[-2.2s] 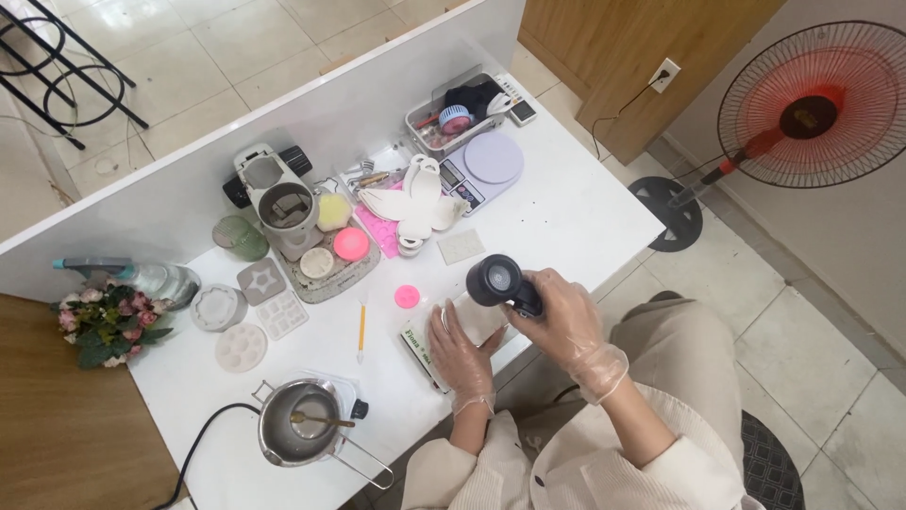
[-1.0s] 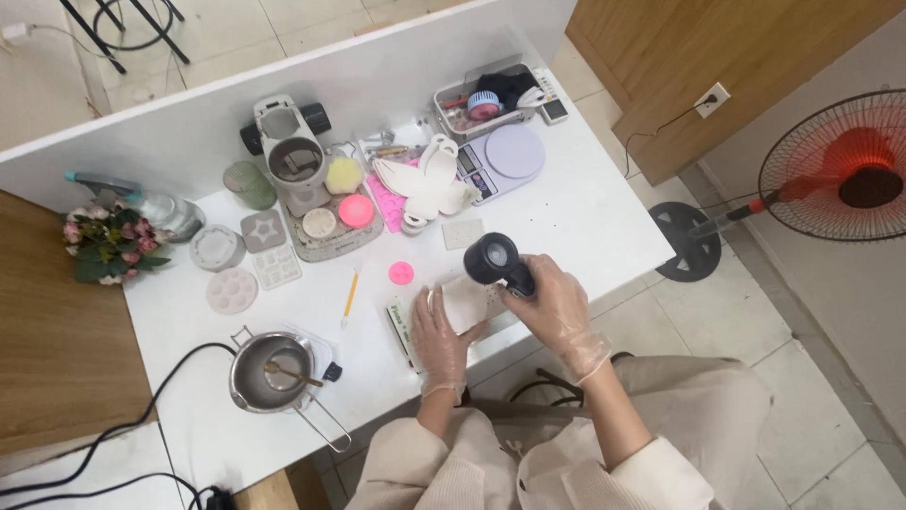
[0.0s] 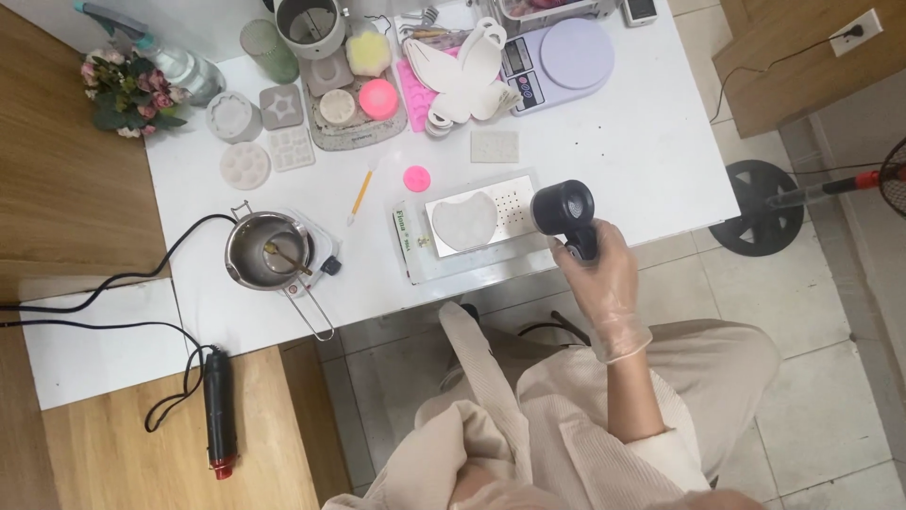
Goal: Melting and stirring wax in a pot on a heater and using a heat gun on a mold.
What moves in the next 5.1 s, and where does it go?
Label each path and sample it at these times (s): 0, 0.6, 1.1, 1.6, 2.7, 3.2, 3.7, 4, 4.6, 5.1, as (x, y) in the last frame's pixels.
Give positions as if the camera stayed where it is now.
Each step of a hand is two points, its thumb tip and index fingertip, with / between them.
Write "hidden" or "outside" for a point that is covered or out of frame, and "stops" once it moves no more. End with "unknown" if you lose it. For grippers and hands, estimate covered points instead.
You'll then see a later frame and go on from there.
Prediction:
black handheld blower: (568, 215) (567, 219) (559, 217) (560, 211) (551, 195) (487, 207) (483, 196) (507, 189) (573, 202) (601, 192)
white crescent-shaped silicone mold: (464, 222) (464, 222) (464, 222) (464, 222) (452, 229) (436, 222) (433, 215) (424, 201) (341, 180) (344, 175)
left hand: (674, 390)/(610, 284) (602, 179)/(593, 158) (825, 463)/(779, 364) (653, 422)/(646, 361) (479, 264)/(422, 201) (466, 260)/(418, 195) (457, 259)/(428, 187) (464, 239)/(418, 168) (367, 185)/(313, 181) (378, 184)/(325, 168)
right hand: (555, 246)/(577, 228) (552, 250)/(574, 234) (549, 248)/(574, 231) (548, 244)/(570, 228) (532, 225)/(547, 222) (482, 244)/(500, 223) (484, 232)/(505, 207) (495, 224)/(512, 219) (559, 230)/(557, 208) (579, 220)/(578, 200)

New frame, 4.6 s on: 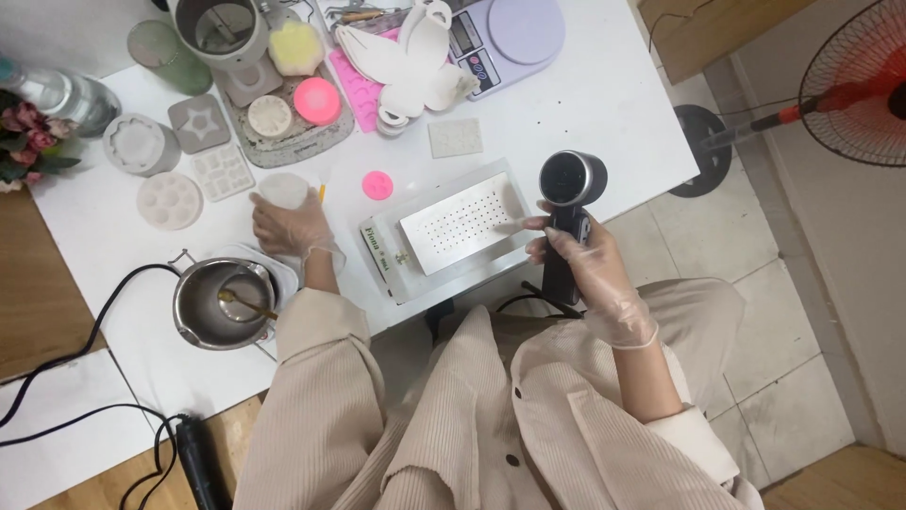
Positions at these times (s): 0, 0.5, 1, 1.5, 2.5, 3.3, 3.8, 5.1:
black handheld blower: (571, 210) (597, 195) (612, 186) (575, 193) (562, 167) stops
white rectangular silicone mold: (454, 137) (454, 137) (454, 137) (454, 137) (471, 141) (467, 176) (469, 246) (465, 219)
left hand: (314, 191)/(250, 197) (328, 190)/(262, 183) (390, 189)/(356, 155) (391, 194)/(374, 151) (453, 171)/(463, 141) (481, 199)/(473, 194) (494, 263)/(493, 253) (237, 327)/(201, 327)
right hand: (550, 231)/(541, 205) (568, 217)/(562, 193) (585, 208)/(581, 187) (567, 215)/(574, 210) (574, 246)/(588, 215) (546, 222)/(550, 183) (486, 233)/(486, 221) (329, 268)/(321, 289)

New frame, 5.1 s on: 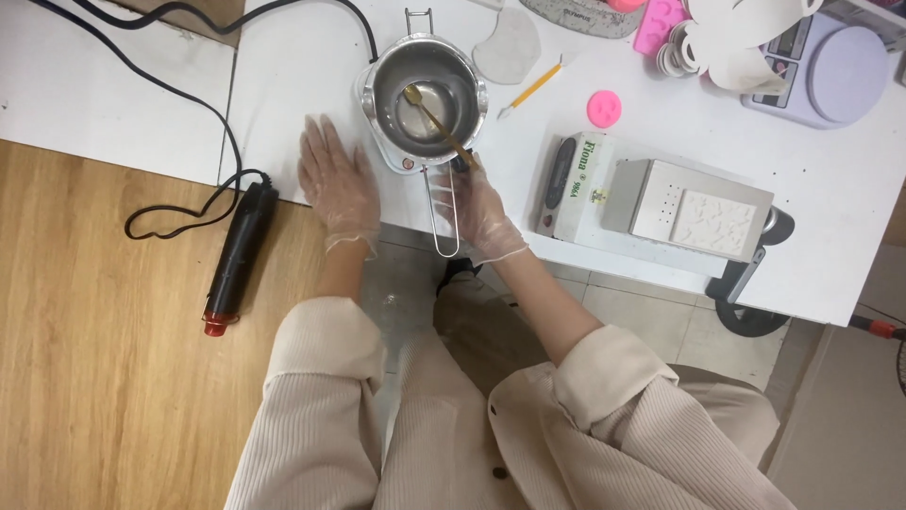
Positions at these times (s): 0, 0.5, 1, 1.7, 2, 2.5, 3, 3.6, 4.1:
long gold spoon: (440, 126) (440, 126) (440, 126) (441, 131) (451, 126) (462, 115) (463, 106) (455, 87) (457, 97)
left hand: (360, 144)/(322, 115) (361, 122)/(328, 91) (365, 121)/(331, 90) (359, 121)/(328, 91) (363, 126)/(330, 95) stops
right hand: (472, 158)/(444, 170) (483, 161)/(463, 181) (479, 161)/(467, 178) (464, 162)/(484, 158) (477, 154)/(488, 143) (485, 108)/(476, 115) (479, 94)/(473, 106) (475, 72)/(469, 77) (473, 83)/(467, 86)

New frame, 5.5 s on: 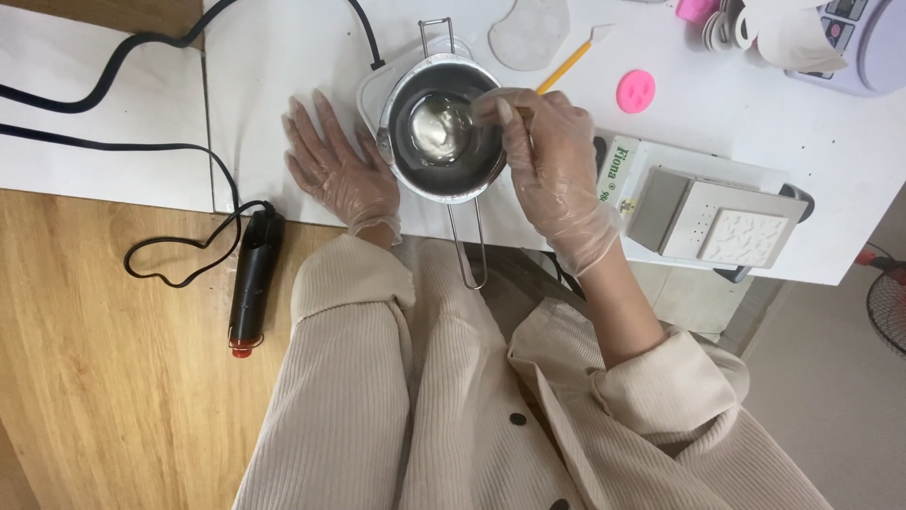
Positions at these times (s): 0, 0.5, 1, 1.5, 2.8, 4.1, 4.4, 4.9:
long gold spoon: (480, 116) (486, 123) (485, 129) (492, 112) (485, 112) (545, 139) (523, 144) (523, 140)
right hand: (504, 101)/(494, 107) (502, 113)/(488, 109) (490, 125)/(479, 133) (505, 98)/(497, 111) (498, 95)/(488, 101) (593, 146)/(556, 137) (568, 161)/(539, 146) (562, 162)/(538, 146)

